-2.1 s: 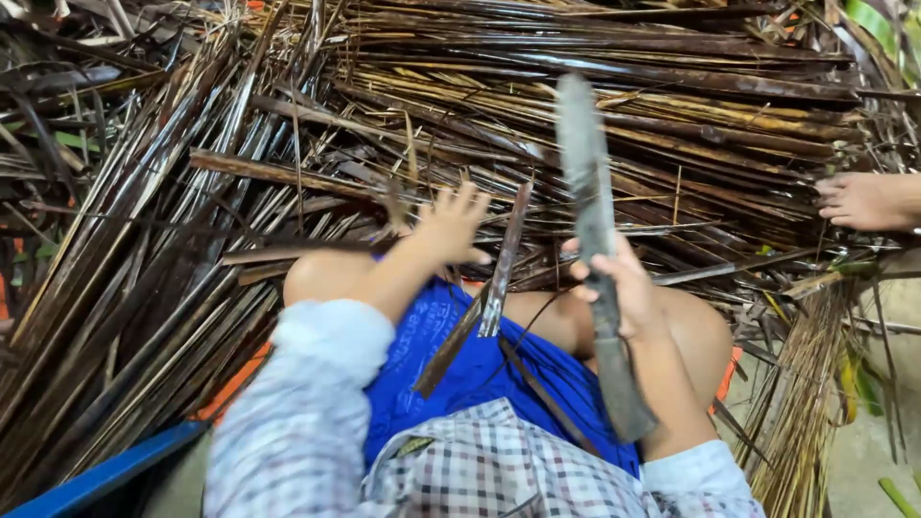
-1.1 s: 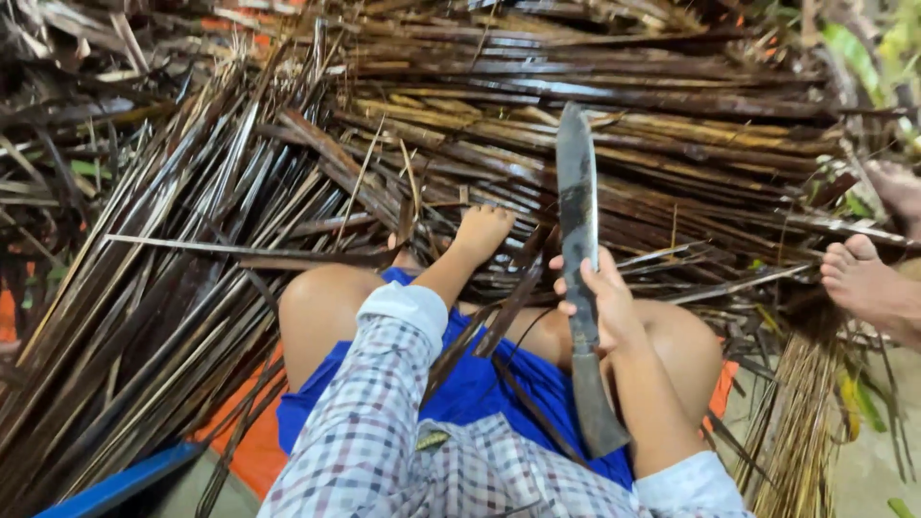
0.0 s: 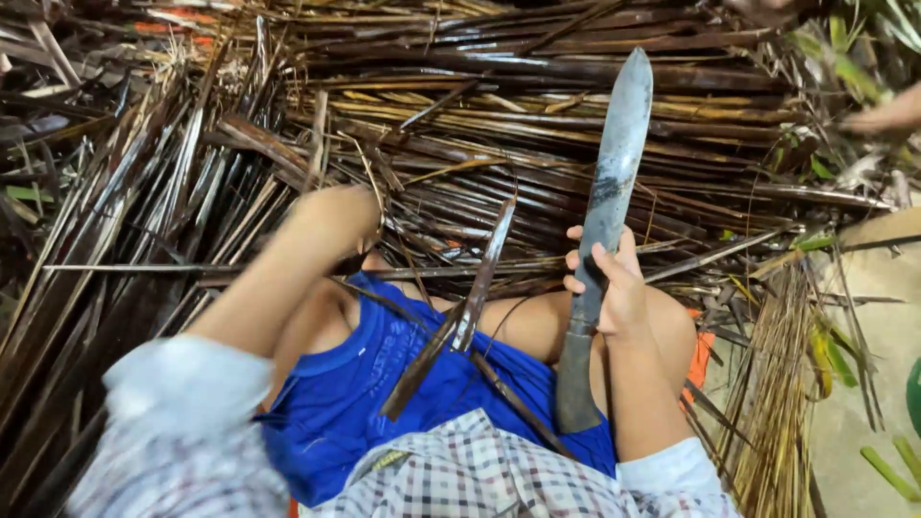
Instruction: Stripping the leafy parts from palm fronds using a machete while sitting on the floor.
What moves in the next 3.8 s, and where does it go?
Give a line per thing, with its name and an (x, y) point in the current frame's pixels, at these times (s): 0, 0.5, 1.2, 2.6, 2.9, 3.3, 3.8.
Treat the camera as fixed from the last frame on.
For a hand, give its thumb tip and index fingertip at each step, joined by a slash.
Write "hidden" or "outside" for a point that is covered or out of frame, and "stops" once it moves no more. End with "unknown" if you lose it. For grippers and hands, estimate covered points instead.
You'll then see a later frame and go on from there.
machete: (599, 242) (605, 242) (624, 240) (504, 314) stops
long brown palm leaflet with midrib: hidden hidden (534, 86) (496, 97) (494, 135) (512, 207) (571, 165)
left hand: (358, 232)/(358, 230) (552, 169)/(548, 180) (479, 65)/(475, 68) (426, 77)/(421, 84) (428, 117)/(417, 100) (492, 207)/(506, 213) (187, 233)/(213, 196)
right hand: (594, 245)/(605, 229) (593, 237)/(602, 219) (620, 237)/(630, 219) (479, 296)/(480, 284) (584, 166)/(659, 167) (618, 148)/(614, 155) (641, 150)/(652, 141)

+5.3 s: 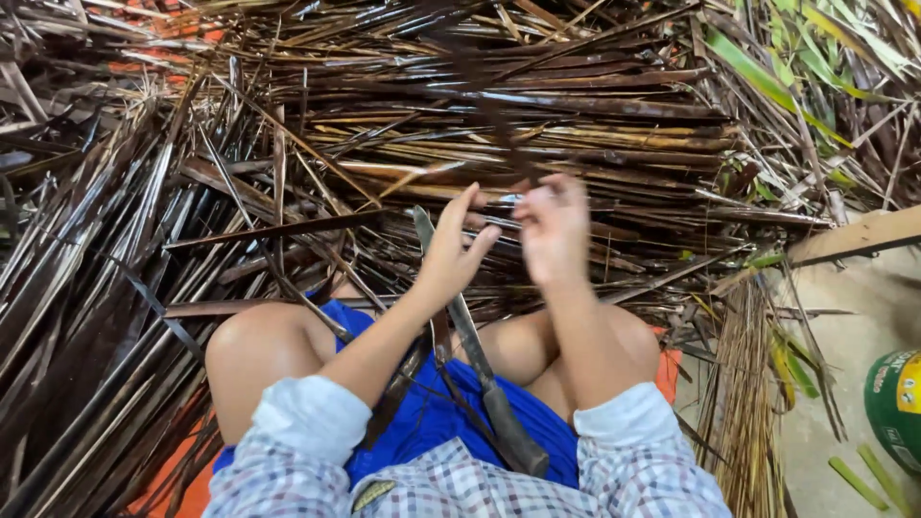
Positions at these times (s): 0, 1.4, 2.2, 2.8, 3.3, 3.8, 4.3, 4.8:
machete: (472, 342) (465, 356) (392, 214) (407, 229) (418, 252) stops
long brown palm leaflet with midrib: (486, 94) (389, 88) (445, 64) (551, 99) (599, 104) (502, 95) (520, 114) (488, 119)
left hand: (489, 229)/(475, 190) (382, 178)/(393, 165) (398, 242)/(401, 195) (424, 247)/(433, 225) (455, 254)/(464, 243) (422, 252)/(430, 249) (414, 244)/(428, 241) (416, 232)/(423, 234)
right hand: (539, 193)/(553, 177) (453, 308)/(447, 296) (428, 241)/(424, 217) (433, 268)/(436, 213) (434, 268)/(439, 214) (445, 274)/(442, 214) (445, 266)/(449, 210) (447, 264)/(444, 211)

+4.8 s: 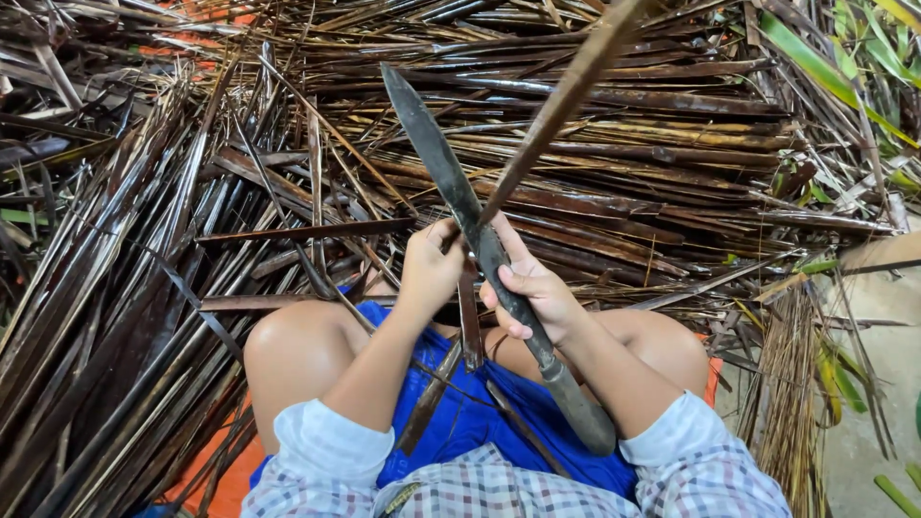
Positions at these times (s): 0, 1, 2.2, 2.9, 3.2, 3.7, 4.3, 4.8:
machete: (491, 259) (487, 261) (547, 221) (556, 218) (589, 207) (618, 203) (662, 195) (527, 223)
long brown palm leaflet with midrib: (551, 115) (574, 125) (550, 166) (521, 184) (479, 192) (363, 161) (390, 178) (460, 179)
left hand: (467, 234)/(474, 236) (466, 238)/(475, 231) (369, 280)/(368, 274) (303, 278)/(311, 268) (227, 289)/(234, 280) (103, 286)/(104, 274) (157, 313)/(139, 293) (466, 232)/(474, 200)
right hand: (501, 269)/(497, 213) (487, 275)/(494, 209) (543, 216)/(557, 165) (552, 200)/(568, 157) (589, 185)/(602, 145) (623, 175)/(639, 145) (666, 179)/(718, 162) (545, 273)/(558, 192)

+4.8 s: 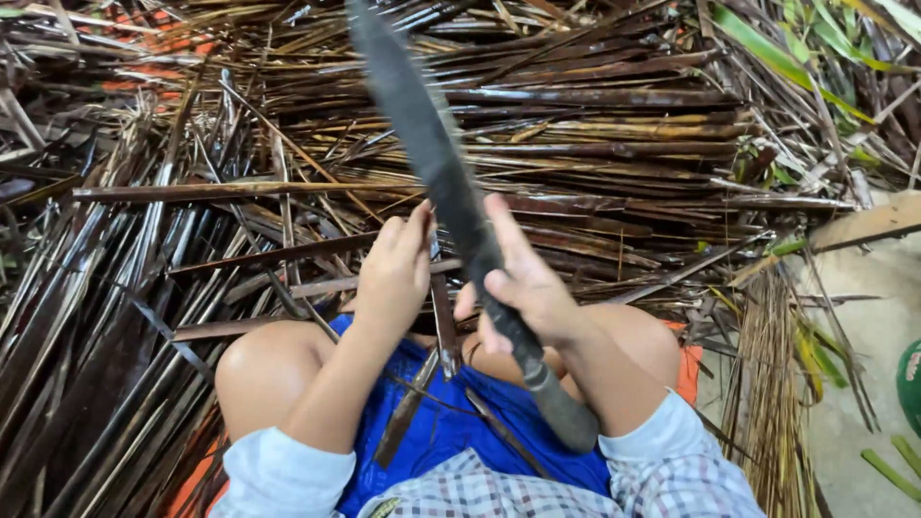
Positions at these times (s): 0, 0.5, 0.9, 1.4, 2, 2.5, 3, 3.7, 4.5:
machete: (471, 230) (446, 260) (442, 261) (433, 269) (486, 231) (507, 220) (497, 227) (514, 210) (561, 203)
long brown palm leaflet with midrib: (413, 191) (533, 185) (535, 187) (531, 195) (475, 214) (461, 219) (472, 217) (484, 216) (436, 232)
left hand: (420, 242)/(424, 211) (445, 247)/(455, 237) (424, 256)/(423, 250) (415, 271)/(409, 265) (371, 292)/(379, 270) (308, 326)/(327, 293) (401, 283)/(382, 234) (384, 283)/(390, 278) (249, 343)/(268, 335)
right hand: (489, 278)/(501, 197) (470, 304)/(462, 223) (469, 313)/(464, 227) (459, 319)/(455, 232) (496, 279)/(499, 198) (514, 258)/(521, 184) (503, 264)/(513, 189) (523, 257)/(530, 181) (563, 216)/(574, 155)

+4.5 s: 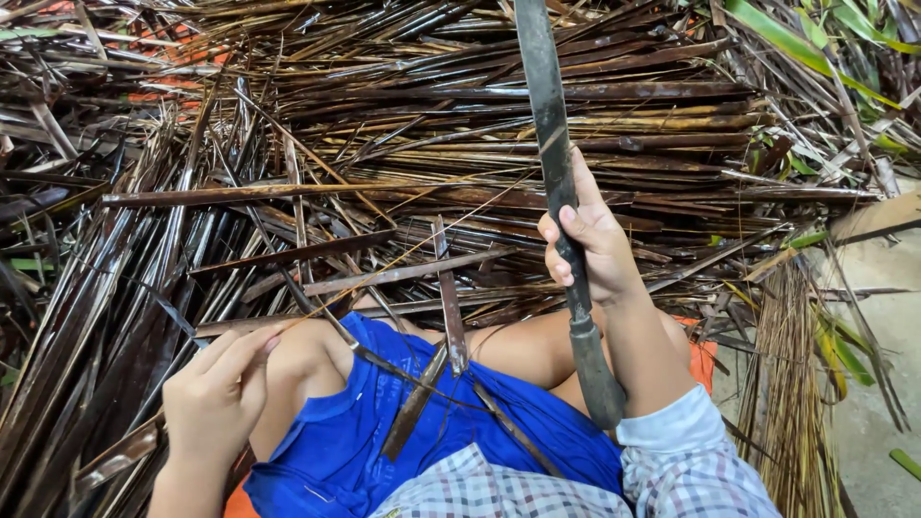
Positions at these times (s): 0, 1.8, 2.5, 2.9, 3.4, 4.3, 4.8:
machete: (561, 199) (569, 202) (484, 239) (486, 227) (440, 252) (547, 208) (420, 293)
long brown palm leaflet with midrib: (439, 230) hidden (418, 240) (456, 288) (420, 275) (347, 285) (372, 290)
left hand: (259, 340)/(276, 331) outside/(3, 291) (394, 247)/(407, 224) (479, 300)/(483, 274) (414, 270)/(437, 259) (356, 273)/(366, 266) (385, 273)/(398, 277)
right hand: (563, 211)/(574, 150) (564, 197)/(565, 160) (489, 265)/(485, 195) (495, 269)/(493, 196) (471, 315)/(463, 225) (547, 221)/(536, 191) (443, 328)/(421, 303)

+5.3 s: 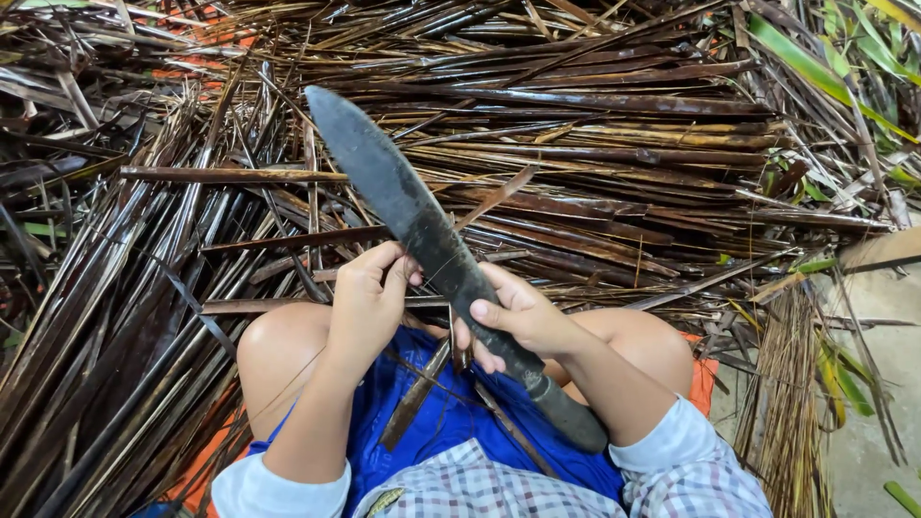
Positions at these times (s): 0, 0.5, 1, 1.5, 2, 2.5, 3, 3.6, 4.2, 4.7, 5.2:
machete: (450, 268) (543, 204) (436, 291) (540, 211) (436, 287) (489, 234) (480, 249) (454, 267) (511, 369) (519, 356) (519, 356)
long brown palm leaflet with midrib: (396, 276) (384, 274) (388, 282) (388, 278) (388, 282) (387, 284) (387, 281) (378, 286) (337, 312) (493, 316) (793, 434)
left hand: (410, 256)/(422, 272) (391, 268)/(407, 271) (389, 272)/(404, 273) (392, 270)/(405, 273) (394, 276)/(400, 281) (394, 273)/(404, 269) (393, 273)/(402, 271) (387, 278)/(398, 280) (384, 284)/(383, 284) (468, 315)/(483, 308) (443, 384)/(466, 435)
right hand: (469, 306)/(447, 280) (549, 244)/(539, 215) (456, 327)/(435, 308) (544, 250)/(531, 217) (460, 326)/(430, 293) (506, 283)/(487, 243) (500, 297)/(480, 260) (475, 307)/(454, 277) (471, 342)/(478, 327) (502, 342)/(491, 315) (796, 430)/(791, 418)

